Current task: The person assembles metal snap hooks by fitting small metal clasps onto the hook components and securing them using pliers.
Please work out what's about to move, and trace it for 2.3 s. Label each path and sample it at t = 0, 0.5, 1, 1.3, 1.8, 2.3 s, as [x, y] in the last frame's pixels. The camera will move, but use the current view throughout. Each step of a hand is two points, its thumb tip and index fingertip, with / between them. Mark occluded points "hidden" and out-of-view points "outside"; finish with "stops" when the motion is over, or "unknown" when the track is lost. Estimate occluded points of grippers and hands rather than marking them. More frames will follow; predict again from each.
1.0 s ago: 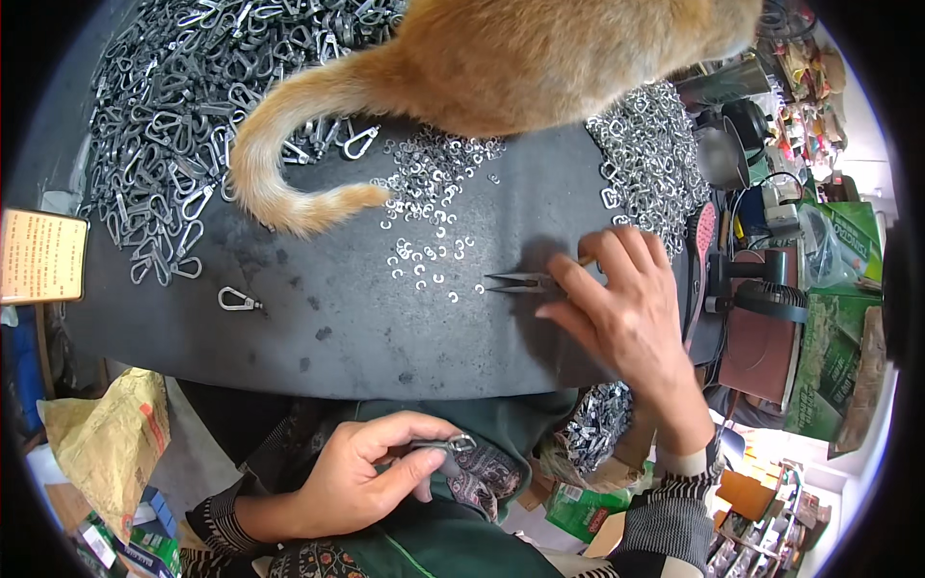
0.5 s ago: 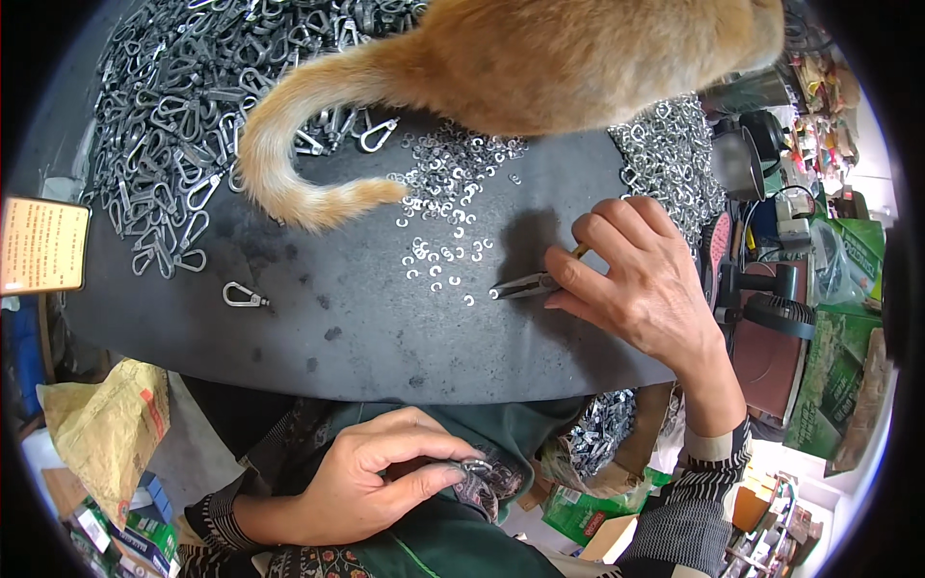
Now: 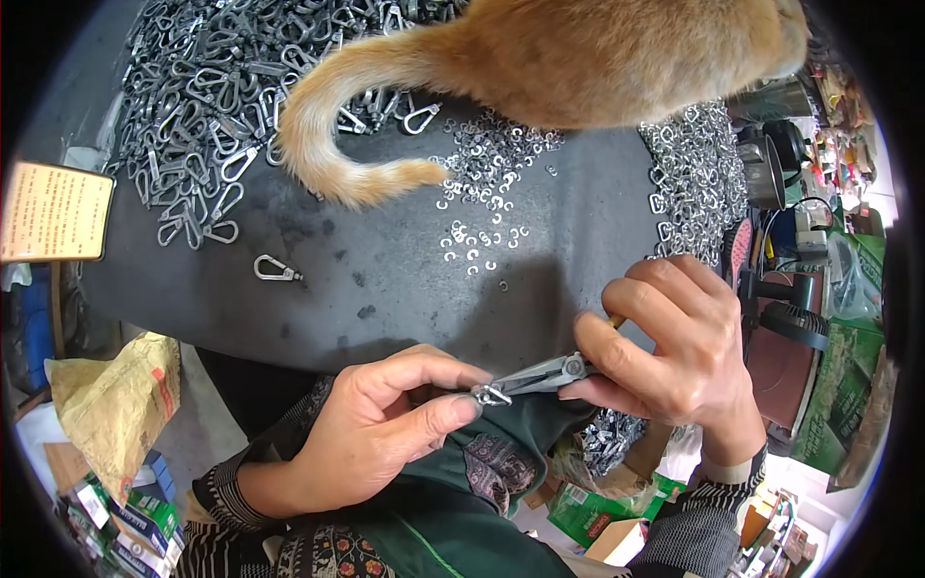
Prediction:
needle-nose pliers with yellow handles: [572, 368] [549, 438] [653, 281] [633, 204] [585, 380] [543, 394]
metal snap hook with swivel ring: [471, 396] [464, 452] [632, 259] hidden hidden hidden
metal snap hook: [227, 201] [227, 201] [269, 247] [304, 281] [378, 347] [458, 394]
metal snap hook: [221, 231] [221, 231] [255, 258] [279, 276] [323, 307] [379, 310]
metal swivel D-ring: hidden hidden hidden hidden [535, 373] [489, 389]
left hand: [471, 407]/[490, 387] [374, 376]/[377, 325] [224, 221]/[246, 188] [208, 250]/[227, 204] [382, 367]/[406, 337] [461, 399]/[486, 374]
right hand: [568, 385]/[601, 333] [536, 449]/[568, 414] [639, 283]/[654, 266] [644, 212]/[658, 206] [544, 375]/[552, 360] [495, 394]/[501, 384]

